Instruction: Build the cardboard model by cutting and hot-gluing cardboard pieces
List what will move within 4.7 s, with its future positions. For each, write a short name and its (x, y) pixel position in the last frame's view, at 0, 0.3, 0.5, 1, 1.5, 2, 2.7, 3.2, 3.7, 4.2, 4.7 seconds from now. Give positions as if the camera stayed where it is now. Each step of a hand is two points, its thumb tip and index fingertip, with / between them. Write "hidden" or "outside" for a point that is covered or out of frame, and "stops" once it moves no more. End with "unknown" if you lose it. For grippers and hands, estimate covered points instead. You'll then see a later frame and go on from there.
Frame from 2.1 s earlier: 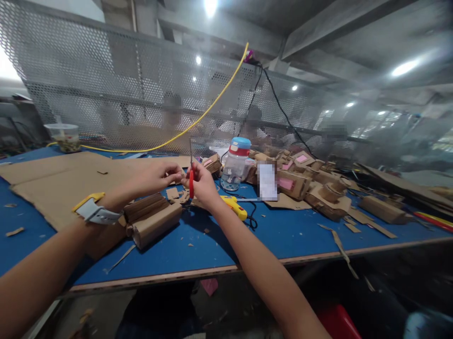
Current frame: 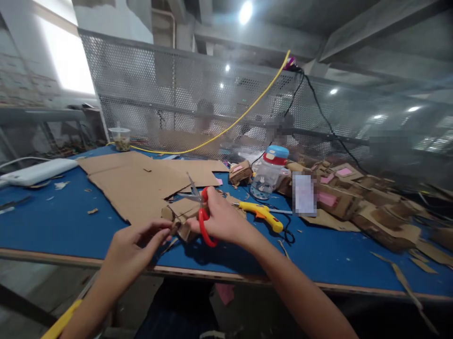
red-handled scissors: (202, 205) (217, 200) (218, 199) (218, 198) (212, 200) (181, 167) (193, 213) (187, 213) stops
boxy cardboard model: (183, 218) (189, 213) (189, 213) (189, 213) (187, 209) (180, 184) (191, 185) stops
yellow hot glue gun: (263, 214) (263, 214) (263, 214) (263, 214) (263, 214) (263, 214) (263, 214) (263, 214) (259, 210) (271, 200) (278, 211)
small L-shaped cardboard piece: (174, 227) (192, 220) (191, 219) (194, 221) (196, 211) (159, 210) (184, 233) (189, 233) (205, 235) (219, 237) (232, 239)
left hand: (171, 229)/(174, 229) (188, 225)/(193, 222) (190, 221)/(190, 215) (194, 223)/(191, 216) (190, 223)/(199, 214) (151, 209)/(151, 208) (181, 232)/(180, 232) (185, 232)/(186, 230) (225, 222)/(227, 226) (229, 222)/(226, 227) (235, 229)/(232, 237)
right hand: (190, 223)/(203, 205) (200, 209)/(208, 196) (200, 207)/(209, 195) (202, 207)/(208, 196) (199, 210)/(207, 195) (179, 172)/(186, 164) (190, 229)/(198, 222) (219, 212)/(224, 209) (258, 220)/(267, 223) (268, 202)/(269, 210) (275, 219)/(272, 219)

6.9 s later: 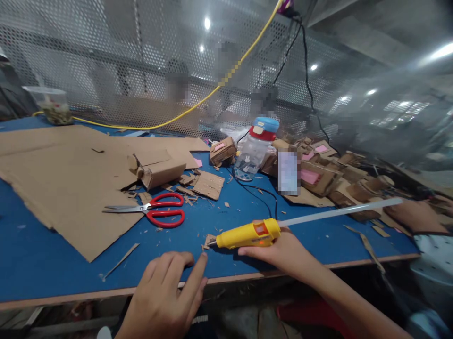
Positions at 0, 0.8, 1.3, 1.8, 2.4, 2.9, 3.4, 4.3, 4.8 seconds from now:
yellow hot glue gun: (251, 234) (252, 231) (254, 230) (257, 232) (263, 216) (232, 182) (235, 188) stops
left hand: (199, 274)/(204, 255) (200, 269)/(207, 249) (200, 270)/(207, 250) (199, 270)/(207, 250) (199, 271)/(207, 249) (197, 270)/(208, 248) (175, 296)/(196, 273) (196, 259)/(200, 235) (207, 250)/(204, 218)
right hand: (236, 252)/(237, 240) (238, 244)/(239, 238) (239, 242)/(239, 237) (243, 247)/(243, 241) (247, 224)/(246, 219) (222, 183)/(231, 189) (232, 218)/(233, 207) (232, 225)/(229, 211) (241, 224)/(236, 213)

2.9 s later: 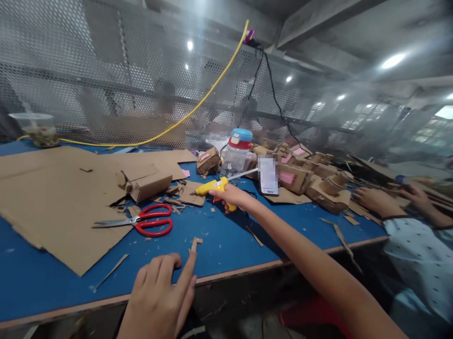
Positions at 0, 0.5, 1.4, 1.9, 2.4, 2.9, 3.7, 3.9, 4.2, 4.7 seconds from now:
left hand: (185, 274)/(194, 252) (164, 298)/(182, 274) (182, 262)/(186, 240) (194, 253)/(190, 225) (197, 249)/(192, 221) (198, 249)/(195, 221) (194, 252)/(193, 219) (185, 250)/(185, 229) (188, 257)/(186, 258) (198, 247)/(187, 230)
right hand: (208, 191)/(216, 196) (216, 222)/(217, 211) (216, 228)/(212, 216) (223, 226)/(219, 217) (223, 225)/(220, 217) (224, 226)/(220, 218) stops

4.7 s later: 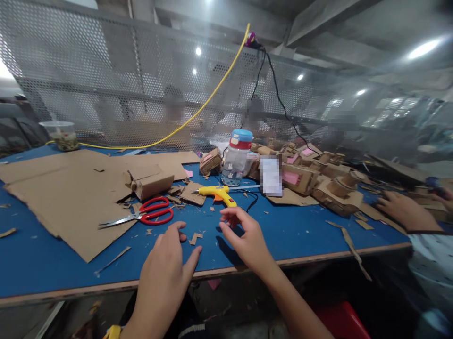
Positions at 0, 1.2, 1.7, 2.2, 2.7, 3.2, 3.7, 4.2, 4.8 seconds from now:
small L-shaped cardboard piece: (196, 237) (195, 237) (195, 237) (195, 238) (191, 240) (191, 240) (191, 240) (190, 239) (193, 220)
left hand: (195, 243)/(186, 227) (188, 241)/(183, 224) (189, 240)/(186, 222) (187, 242)/(185, 222) (185, 244)/(183, 226) (183, 247)/(184, 225) (183, 247)/(183, 224) (174, 250)/(173, 223) (163, 235)/(163, 218)
right hand: (223, 222)/(219, 215) (222, 222)/(220, 214) (222, 222)/(220, 215) (222, 222)/(219, 214) (200, 247)/(194, 223) (197, 245)/(181, 223) (195, 245)/(179, 221) (200, 249)/(178, 227) (197, 232)/(184, 199)

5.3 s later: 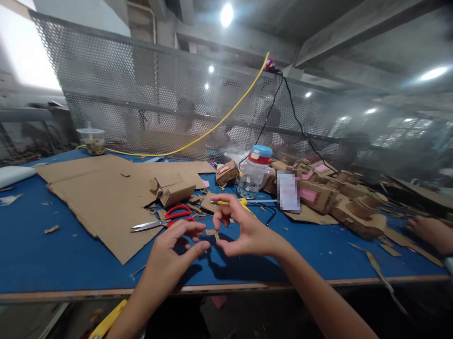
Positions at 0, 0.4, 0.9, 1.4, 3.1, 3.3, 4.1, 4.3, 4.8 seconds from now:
boxy cardboard model: (174, 190) (174, 190) (174, 190) (173, 191) (172, 187) (175, 179) (190, 166) (188, 166) (186, 169)
small L-shaped cardboard piece: (212, 233) (209, 236) (179, 226) (150, 209) hidden hidden hidden hidden hidden
left hand: (208, 239)/(206, 231) (206, 238)/(208, 238) (178, 224)/(176, 226) (150, 211)/(145, 219) unknown
right hand: (218, 244)/(208, 202) (213, 250)/(203, 205) (218, 221)/(215, 187) (184, 188)/(177, 180) (178, 199)/(175, 198) (183, 192)/(179, 190) (201, 187)/(197, 180) (200, 189)/(195, 181) (199, 191)/(193, 185)

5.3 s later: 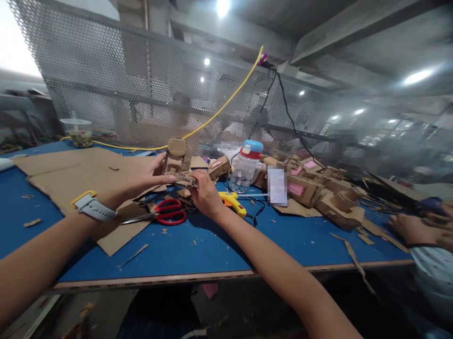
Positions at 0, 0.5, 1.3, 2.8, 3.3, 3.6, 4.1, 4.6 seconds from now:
left hand: (181, 178)/(185, 155) (181, 180)/(183, 156) (180, 180)/(181, 157) (166, 158)/(165, 163) (164, 163)/(162, 172) (165, 159)/(167, 169) (164, 159)/(164, 164) (162, 163)/(162, 157)

